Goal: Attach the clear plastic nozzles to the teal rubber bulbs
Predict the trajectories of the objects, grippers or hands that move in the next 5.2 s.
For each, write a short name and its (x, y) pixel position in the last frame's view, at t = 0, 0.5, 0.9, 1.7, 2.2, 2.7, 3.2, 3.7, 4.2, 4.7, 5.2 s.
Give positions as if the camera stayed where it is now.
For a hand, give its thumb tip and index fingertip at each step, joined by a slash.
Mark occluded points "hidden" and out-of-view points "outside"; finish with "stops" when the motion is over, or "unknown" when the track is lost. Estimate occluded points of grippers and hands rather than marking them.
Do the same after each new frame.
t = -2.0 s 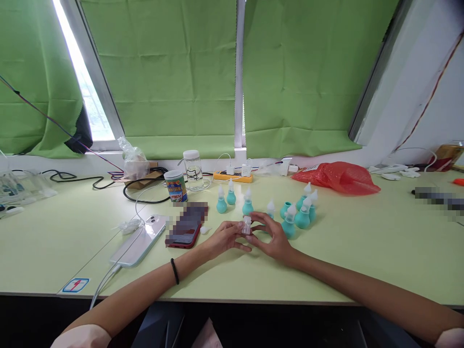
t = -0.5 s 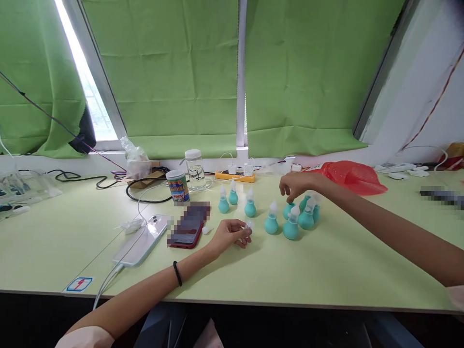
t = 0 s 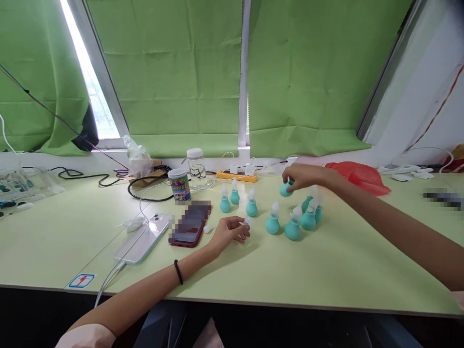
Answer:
teal rubber bulb: (286, 189) (256, 248) (264, 241) (257, 252) (257, 253) (262, 249) (262, 244) (266, 237) stops
clear plastic nozzle: (247, 223) (241, 217) (240, 228) (248, 246) (248, 241) (249, 236) (252, 237) (254, 231) (252, 233) (253, 234) (253, 237)
white nozzle tip: (207, 229) (207, 229) (207, 229) (207, 229) (207, 229) (217, 228) (229, 227) (243, 225) (245, 229) (246, 230) (247, 234)
left hand: (252, 227)/(250, 226) (242, 217)/(243, 222) (241, 219)/(238, 230) (246, 230)/(242, 246) (247, 234)/(242, 246) (234, 211)/(236, 219) (214, 226)/(214, 227) (243, 223)/(242, 221) (244, 226)/(246, 223) (248, 227)/(246, 229) (248, 234)/(245, 236)
right hand: (290, 192)/(287, 185) (257, 259)/(253, 251) (259, 247)/(261, 249) (255, 254)/(259, 257) (249, 261)/(253, 264) (250, 255)/(258, 257) (252, 250)/(263, 253) (260, 239)/(265, 243) (260, 241)/(262, 244) (262, 240)/(264, 242) (259, 248)/(267, 250)

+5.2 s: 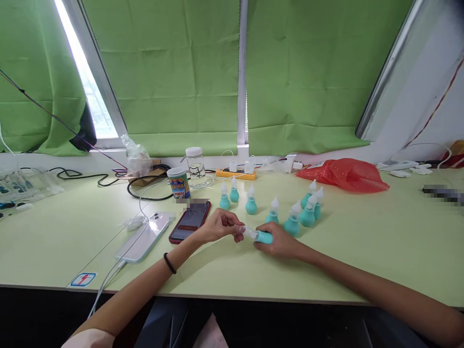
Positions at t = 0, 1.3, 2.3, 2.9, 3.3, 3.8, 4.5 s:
teal rubber bulb: (265, 238) (259, 194) stops
clear plastic nozzle: (252, 234) (259, 185) hidden hidden hidden hidden hidden
teal bulb with nozzle: (251, 205) (251, 205) (250, 206) (242, 198) stops
teal bulb with nozzle: (273, 217) (273, 217) (273, 217) (256, 207) (256, 203) stops
teal bulb with nozzle: (291, 225) (291, 225) (273, 201) stops
left hand: (246, 231)/(244, 233) (264, 181)/(261, 178) (252, 193)/(259, 191) (249, 181)/(252, 178) (258, 183)/(258, 180) (262, 184)/(262, 181) (266, 185)/(264, 182)
right hand: (258, 245)/(266, 246) (297, 212)/(300, 211) (276, 182)/(286, 181) (264, 197)/(264, 196) (258, 194)/(258, 188) (314, 194)/(299, 170) (307, 197)/(303, 193)

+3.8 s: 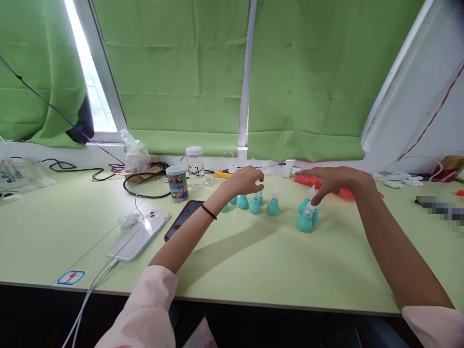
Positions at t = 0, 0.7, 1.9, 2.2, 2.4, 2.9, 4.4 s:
teal rubber bulb: (225, 208) (225, 208) (225, 208) (224, 204) (224, 204) (231, 200) (233, 203)
bunch of three teal bulbs with nozzles: (307, 216) (305, 214) (289, 202) (289, 203) (289, 203) (293, 201) (293, 201)
left hand: (263, 186)/(263, 183) (266, 188)/(265, 185) (238, 190)/(241, 176) (227, 197)/(228, 186) (226, 194)/(226, 188) (230, 192)/(231, 188) (233, 194)/(236, 189)
right hand: (314, 199)/(300, 175) (306, 202)/(302, 198) (293, 192)/(283, 181) (295, 197)/(288, 188) (295, 196)/(288, 186) (285, 187)/(281, 184) (282, 175)/(284, 170)

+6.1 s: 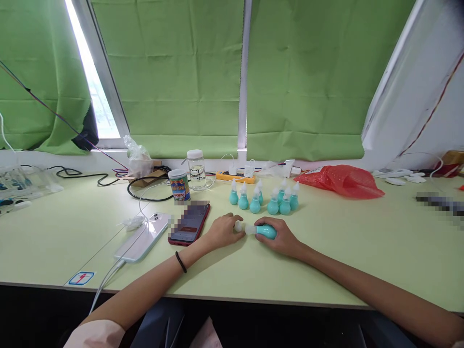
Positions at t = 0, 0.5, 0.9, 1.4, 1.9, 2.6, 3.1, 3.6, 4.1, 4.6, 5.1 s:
teal rubber bulb: (266, 231) (269, 238) (277, 244) (270, 223) (269, 220) (273, 207) stops
clear plastic nozzle: (250, 229) (254, 236) (261, 248) (256, 237) (252, 234) (257, 226) stops
left hand: (242, 232)/(243, 221) (261, 247)/(248, 240) (269, 260)/(260, 258) (257, 242)/(259, 234) (256, 239)/(257, 232) (255, 230)/(257, 227) (252, 226)/(255, 228) (252, 229)/(254, 229) (252, 229)/(252, 231) (244, 222)/(244, 225) (231, 228)/(232, 230)
right hand: (259, 235)/(256, 228) (258, 239)/(260, 240) (269, 249)/(272, 251) (271, 215)/(273, 210) (270, 221)/(272, 215) (260, 228)/(254, 224) (260, 227)/(255, 227) (259, 228)/(259, 230) (260, 227)/(256, 229) (259, 226)/(256, 229) (258, 231)/(254, 226)

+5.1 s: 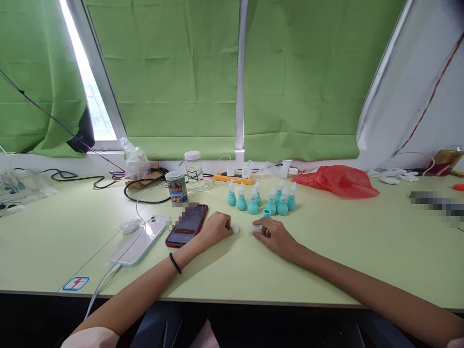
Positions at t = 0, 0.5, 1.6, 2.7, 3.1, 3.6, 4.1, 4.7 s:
teal bulb with nozzle: (252, 206) (252, 206) (252, 206) (252, 206) (251, 206) (259, 224) (261, 237) (257, 234)
clear plastic nozzle: (255, 229) (245, 228) (238, 225) (234, 224) (234, 224) hidden hidden hidden
white nozzle tip: (236, 229) (235, 228) (226, 222) (224, 221) hidden hidden hidden hidden
white nozzle tip: hidden hidden hidden hidden hidden (250, 208) (242, 223) (236, 228)
left hand: (229, 230)/(229, 231) (228, 230)/(234, 223) (224, 226)/(228, 220) (227, 222)/(226, 221) (228, 213)/(227, 213) (236, 215)/(235, 220) (240, 214)/(237, 232) (246, 226)/(238, 238)
right hand: (255, 233)/(252, 227) (254, 227)/(240, 225) (237, 228)/(232, 225) (255, 190)/(255, 187) (250, 194)/(255, 196) (249, 215)/(251, 211) (244, 231)/(243, 227) (242, 237)/(242, 234)

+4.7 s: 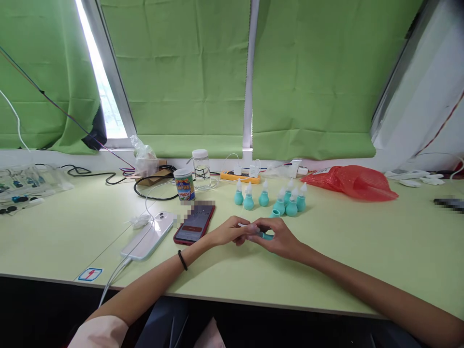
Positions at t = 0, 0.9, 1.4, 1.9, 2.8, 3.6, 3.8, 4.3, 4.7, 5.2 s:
teal bulb with nozzle: (267, 235) (264, 229) (260, 237) (259, 239) (269, 245) (268, 240) stops
white nozzle tip: (245, 227) (238, 224) (235, 218) (232, 213) (232, 213) (232, 213) (232, 213) (232, 213) hidden hidden
left hand: (255, 226)/(247, 238) (239, 226)/(240, 226) (236, 214)/(236, 203) (229, 200)/(230, 196) (251, 220)/(256, 215) (256, 225)/(256, 224) (253, 226)/(255, 226) (251, 231)/(249, 234) (250, 220)/(251, 225) (240, 226)/(242, 228)
right hand: (251, 237)/(251, 233) (255, 224)/(251, 221) (255, 239)/(250, 230) (254, 241)/(247, 234) (257, 229)/(252, 225) (260, 219)/(256, 226) (261, 219)/(257, 227) (257, 222)/(259, 232) (258, 220)/(256, 229) (257, 228)/(257, 228)

